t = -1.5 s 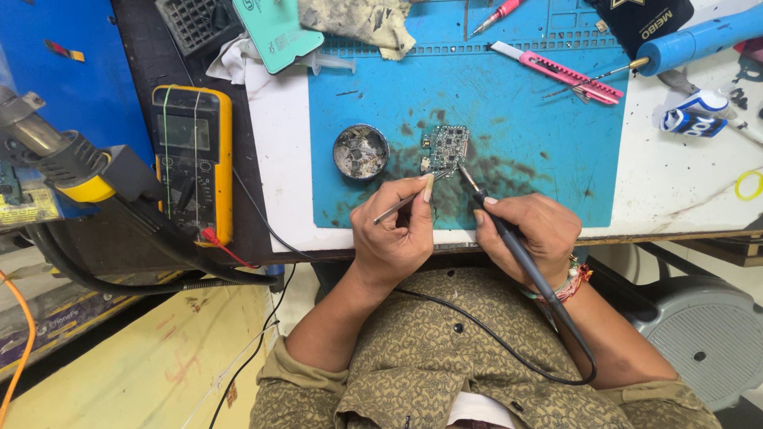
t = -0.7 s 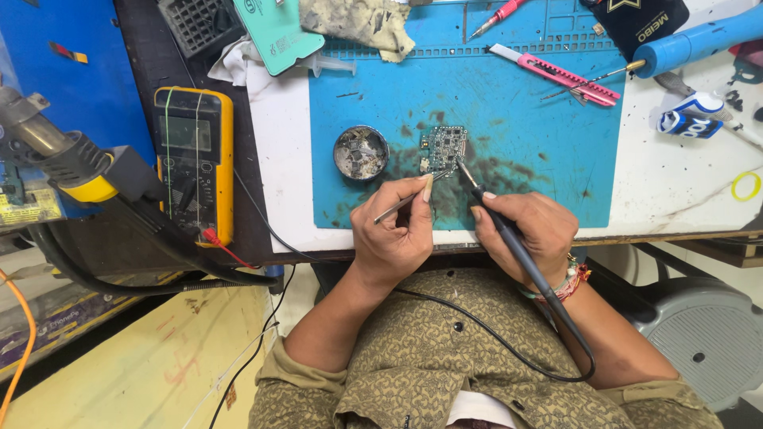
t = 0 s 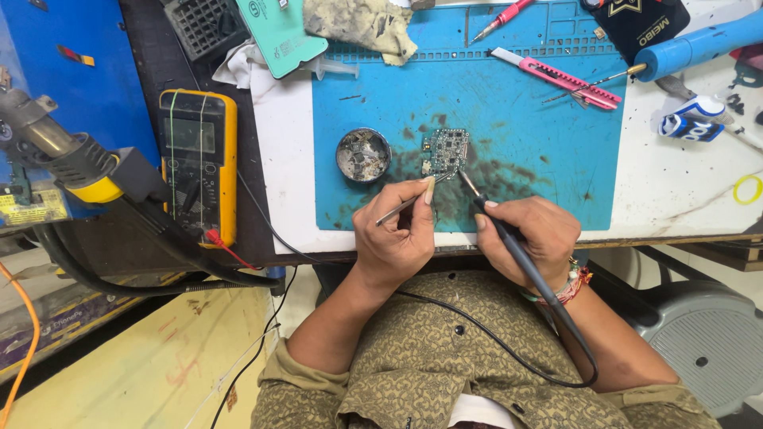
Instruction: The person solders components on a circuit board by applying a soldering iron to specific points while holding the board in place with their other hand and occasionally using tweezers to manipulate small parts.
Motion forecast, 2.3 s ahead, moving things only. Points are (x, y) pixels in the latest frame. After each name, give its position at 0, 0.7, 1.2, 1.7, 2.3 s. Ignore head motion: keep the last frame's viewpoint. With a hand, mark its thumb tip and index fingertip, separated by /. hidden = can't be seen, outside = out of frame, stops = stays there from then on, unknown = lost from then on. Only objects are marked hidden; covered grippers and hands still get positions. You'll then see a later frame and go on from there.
dark-handled soldering iron: (513, 245) (479, 193) (485, 191) (527, 253) (516, 249)
metal tweezers: (414, 198) (398, 197) (403, 196) (416, 197) (419, 199)
left hand: (426, 193)/(426, 182) (411, 192)/(406, 181) (418, 191)/(416, 179) (431, 188)/(431, 177) (432, 193)/(431, 181)
right hand: (481, 216)/(492, 204) (451, 189)/(465, 125) (445, 188)/(474, 134) (487, 219)/(497, 188) (487, 220)/(497, 207)

